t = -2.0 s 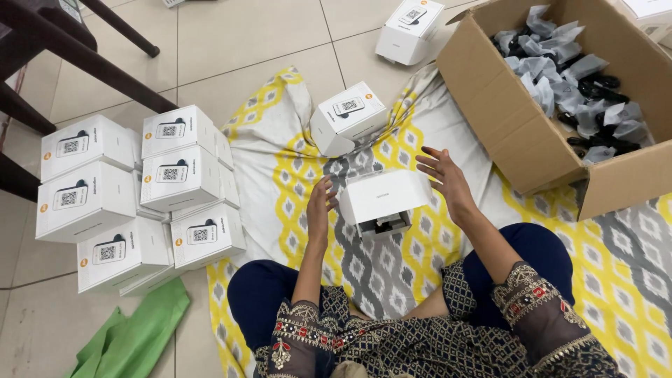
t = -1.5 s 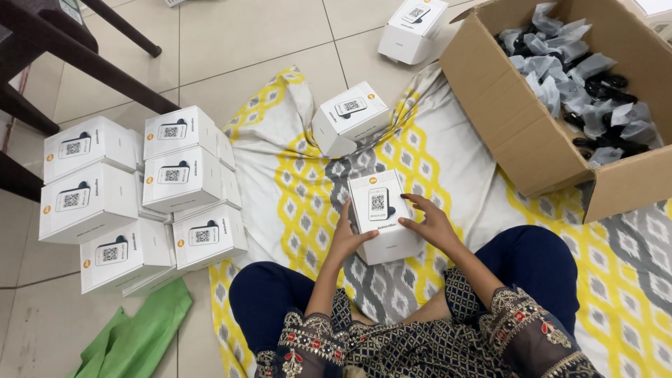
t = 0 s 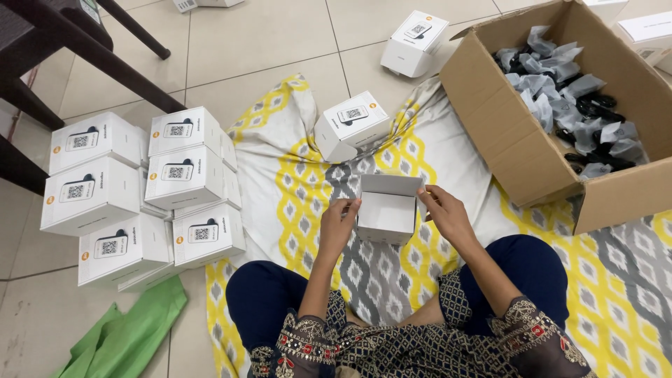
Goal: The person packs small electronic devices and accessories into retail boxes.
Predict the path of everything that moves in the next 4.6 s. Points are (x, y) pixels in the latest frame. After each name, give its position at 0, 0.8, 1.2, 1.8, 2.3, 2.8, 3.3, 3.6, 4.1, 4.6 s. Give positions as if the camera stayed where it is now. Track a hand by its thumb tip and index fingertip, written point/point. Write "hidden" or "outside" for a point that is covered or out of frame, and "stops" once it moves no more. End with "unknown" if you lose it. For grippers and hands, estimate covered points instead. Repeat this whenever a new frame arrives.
white retail box with QR code picture: (387, 210) (388, 215) (389, 218) (380, 198) (248, 208) (186, 232) (177, 242) stops
white retail box with QR code picture: (183, 130) (183, 130) (183, 130) (183, 130) (183, 130) (183, 130) (183, 130) (183, 130) (160, 137) (157, 144)
white retail box with QR code picture: (184, 175) (184, 175) (184, 175) (184, 175) (184, 175) (184, 175) (184, 175) (173, 179) (173, 179) (174, 187)
left hand: (358, 201)/(356, 203) (358, 204)/(357, 200) (367, 215)/(358, 206) (336, 199)/(344, 186) (225, 223)/(239, 206) (174, 257)/(177, 271) (172, 201)/(134, 202) (209, 186)/(174, 167) (209, 187)/(186, 166) (201, 191)/(172, 167)
right hand: (420, 190)/(421, 192) (405, 228)/(408, 200) (410, 221)/(423, 204) (411, 182)/(411, 180) (252, 209)/(240, 176) (200, 233)/(207, 190) (217, 211)/(219, 181) (207, 159)/(212, 136) (187, 147)/(174, 139) (183, 164)/(188, 140)

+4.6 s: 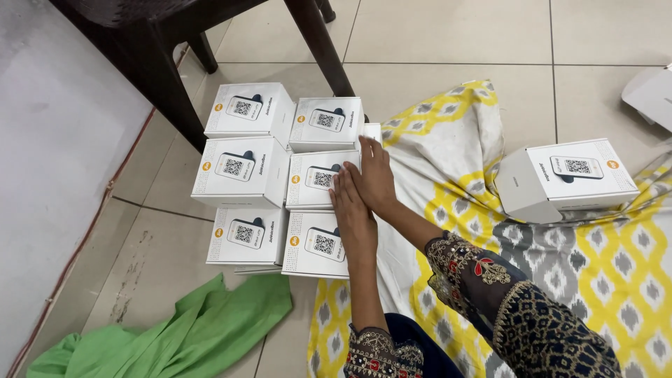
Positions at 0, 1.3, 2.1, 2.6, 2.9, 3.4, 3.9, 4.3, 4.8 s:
white retail box with QR code picture: (567, 180) (554, 188) (565, 189) (523, 148) (523, 137) (540, 259) (547, 321) (561, 333) (599, 333)
yellow and grey patterned sheet: (536, 268) (536, 268) (547, 337) (525, 311) (528, 308) outside stops
left hand: (361, 205)/(345, 169) (528, 232)/(532, 180) (563, 223)/(579, 161) (528, 187)/(547, 131) (528, 168)/(547, 117) (569, 286)/(527, 232) (516, 311)/(488, 291) (516, 326)/(513, 312) (535, 337)/(550, 316)
right hand: (348, 163)/(361, 137) (566, 252)/(592, 223) (542, 294)/(552, 243) (543, 280)/(542, 235) (552, 296)/(553, 235) (561, 283)/(576, 264) outside/(613, 355) outside/(618, 374) outside/(653, 365)

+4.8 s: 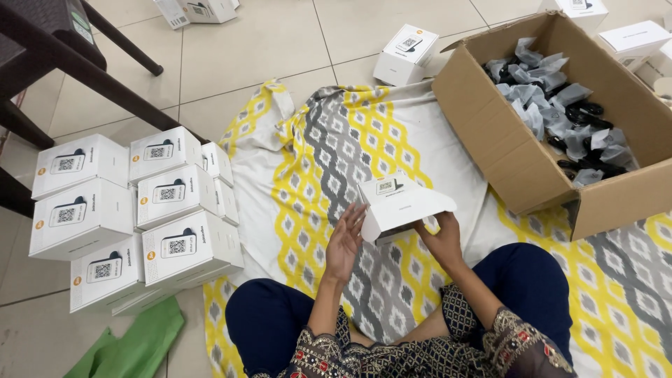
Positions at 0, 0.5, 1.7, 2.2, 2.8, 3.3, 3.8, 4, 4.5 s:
white retail box with QR code picture: (399, 205) (399, 198) (397, 221) (400, 227) stops
left hand: (343, 219)/(355, 203) (385, 241)/(373, 224) (376, 241)/(363, 222) (391, 253)/(371, 212) (389, 234)/(384, 208) (393, 235)/(384, 218) (374, 226)/(379, 214) (374, 225)/(380, 213) (381, 221)/(384, 212)
right hand: (414, 221)/(425, 206) (417, 198)/(425, 185) (394, 181)/(414, 156) (413, 251)/(423, 232) (414, 251)/(410, 242) (424, 253)/(410, 236) (418, 244)/(417, 222) (408, 254)/(413, 212) (412, 241)/(398, 204)

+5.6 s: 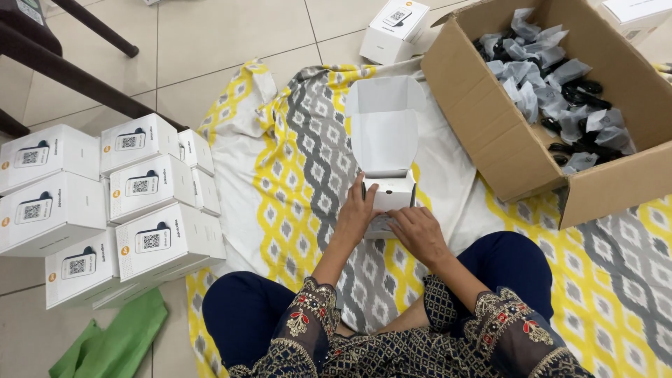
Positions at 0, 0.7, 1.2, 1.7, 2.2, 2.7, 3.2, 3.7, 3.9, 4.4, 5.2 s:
white retail box with QR code picture: (388, 202) (389, 201) (388, 198) (392, 193) (396, 182) stops
plastic-wrapped power adapter: hidden hidden hidden hidden hidden hidden hidden hidden hidden (536, 102) (402, 198)
left hand: (383, 211)/(375, 183) (386, 208)/(374, 182) (380, 205)/(372, 190) (386, 194)/(378, 178) (484, 134)/(485, 120) (507, 116)/(517, 97) (494, 129)/(494, 124) (501, 139)/(524, 120) (499, 142)/(513, 130) (537, 99)/(532, 83) (399, 199)/(393, 193)
right hand: (392, 223)/(394, 214) (380, 243)/(390, 229) (391, 238)/(391, 231) (417, 211)/(419, 203) (535, 117)/(534, 109) (520, 128)/(524, 133) (524, 124)/(530, 129) (525, 128)/(531, 130) (526, 128)/(533, 133) (535, 119)/(544, 117) (413, 207)/(416, 193)

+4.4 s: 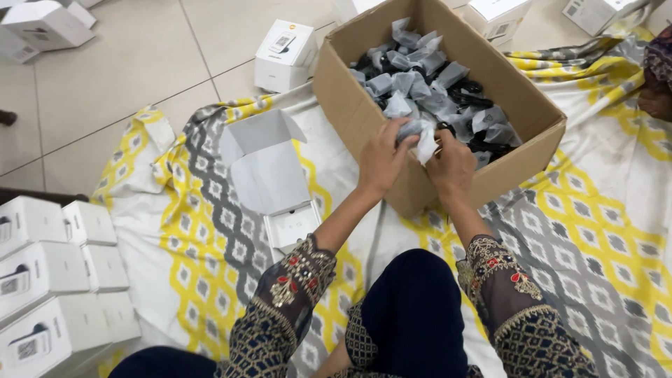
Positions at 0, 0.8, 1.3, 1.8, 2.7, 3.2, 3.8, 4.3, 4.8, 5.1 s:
white retail box with QR code picture: (293, 229) (293, 229) (293, 229) (293, 229) (293, 229) (293, 229) (293, 229) (293, 229) (293, 229) (323, 240)
plastic-wrapped power adapter: (418, 136) (318, 248) (325, 251) (327, 251) (326, 240) (326, 240) (326, 240) hidden hidden hidden
coiled black cable: hidden hidden hidden hidden (463, 145) (452, 148) (416, 161) (327, 249) (325, 260) (322, 264)
left hand: (415, 136)/(408, 120) (319, 247)/(313, 241) (321, 259)/(318, 246) (321, 257)/(321, 253) (451, 137)/(448, 135) (444, 143)/(445, 133) (380, 200)/(356, 173) (314, 260)/(311, 242) (314, 256)/(307, 242) (303, 202)/(281, 194)
right hand: (429, 148)/(437, 144) (326, 262)/(326, 246) (334, 264)/(329, 258) (333, 265)/(337, 266) (468, 154)/(464, 138) (452, 153)/(450, 148) (412, 168)/(416, 160) (346, 251)/(355, 241) (344, 264)/(339, 256) (345, 263)/(341, 255)

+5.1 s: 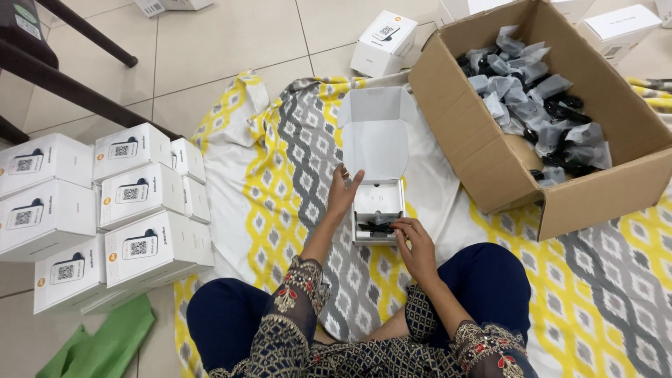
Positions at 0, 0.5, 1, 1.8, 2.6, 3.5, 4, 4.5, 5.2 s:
white retail box with QR code picture: (378, 208) (376, 208) (378, 211) (377, 213) (375, 221) (377, 215) (375, 200) (375, 196) (372, 202)
left hand: (363, 173)/(341, 163) (322, 168)/(354, 172) (347, 178)/(354, 180) (349, 179)/(353, 180) (355, 214)/(352, 199) (345, 197)/(344, 194) (349, 188)/(344, 183) (347, 193)/(344, 185) (343, 200)/(342, 198)
right hand: (397, 231)/(393, 225) (414, 219)/(404, 216) (408, 175)/(403, 182) (398, 176)/(396, 178) (393, 232)/(398, 207) (406, 188)/(406, 198) (399, 185)/(409, 203) (401, 189)/(407, 202) (397, 196)/(406, 205)

